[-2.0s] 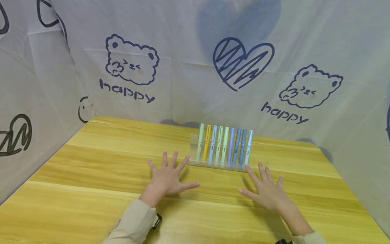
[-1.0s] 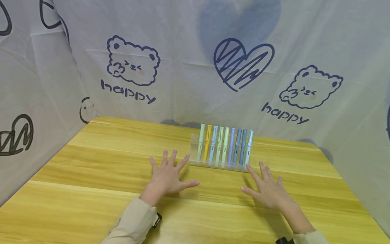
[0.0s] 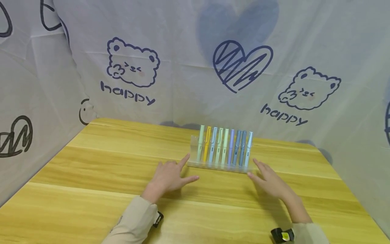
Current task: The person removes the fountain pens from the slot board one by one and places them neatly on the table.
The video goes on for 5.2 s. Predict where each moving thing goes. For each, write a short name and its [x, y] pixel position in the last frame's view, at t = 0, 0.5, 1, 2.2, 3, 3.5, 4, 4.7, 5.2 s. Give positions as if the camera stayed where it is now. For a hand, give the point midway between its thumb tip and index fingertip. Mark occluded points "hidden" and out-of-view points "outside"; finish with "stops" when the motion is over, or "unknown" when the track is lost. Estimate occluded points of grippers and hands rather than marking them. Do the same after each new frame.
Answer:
left hand: [193, 163] [188, 168] [186, 170] [192, 165] [195, 146] [200, 144] [201, 146] [203, 146] [197, 141]

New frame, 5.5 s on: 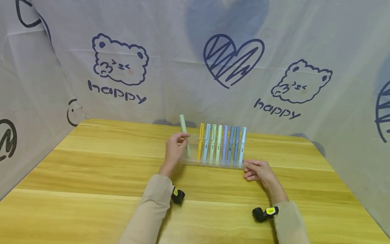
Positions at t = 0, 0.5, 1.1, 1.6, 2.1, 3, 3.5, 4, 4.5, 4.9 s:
pale green fountain pen: [185, 136] [184, 137] [176, 141] [176, 146] [175, 150] [175, 155] [174, 157] [173, 157] [176, 155] [176, 155]
left hand: [188, 137] [186, 135] [177, 139] [176, 144] [177, 145] [178, 150] [178, 150] [177, 151] [176, 149] [179, 144]

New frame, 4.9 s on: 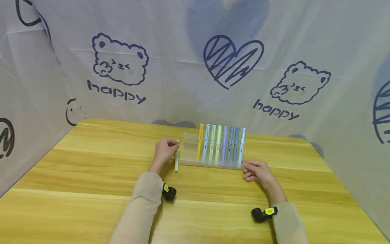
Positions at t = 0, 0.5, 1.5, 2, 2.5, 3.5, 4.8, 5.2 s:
yellow fountain pen: [200, 142] [200, 142] [200, 142] [200, 140] [200, 140] [200, 137] [186, 143] [180, 143]
left hand: [179, 144] [187, 140] [202, 141] [203, 142] [204, 142] [202, 138] [188, 140] [182, 140]

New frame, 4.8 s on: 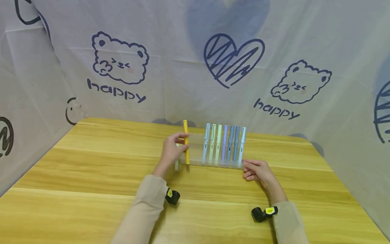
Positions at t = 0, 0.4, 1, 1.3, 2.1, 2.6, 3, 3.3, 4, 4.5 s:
yellow fountain pen: [186, 142] [180, 143] [172, 145] [171, 147] [171, 153] [171, 156] stops
left hand: [189, 140] [182, 139] [174, 140] [173, 142] [172, 148] [170, 148] [170, 150] [170, 148] [178, 139] [188, 139]

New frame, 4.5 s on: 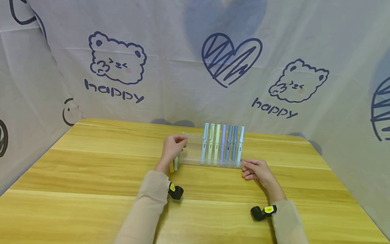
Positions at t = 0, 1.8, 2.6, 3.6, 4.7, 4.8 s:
light blue fountain pen: [205, 142] [205, 141] [205, 141] [203, 136] [191, 139] [188, 138]
left hand: [187, 139] [207, 143] [207, 143] [205, 138] [192, 138] [190, 137]

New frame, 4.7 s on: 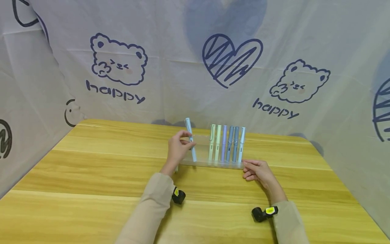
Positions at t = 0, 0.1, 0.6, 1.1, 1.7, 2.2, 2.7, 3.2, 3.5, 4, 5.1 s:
light blue fountain pen: [191, 140] [189, 139] [182, 141] [175, 142] [166, 145] [165, 152] [165, 155] [167, 157] stops
left hand: [193, 138] [191, 137] [184, 138] [177, 139] [169, 141] [167, 145] [166, 149] [167, 150] [168, 151] [168, 151] [165, 141]

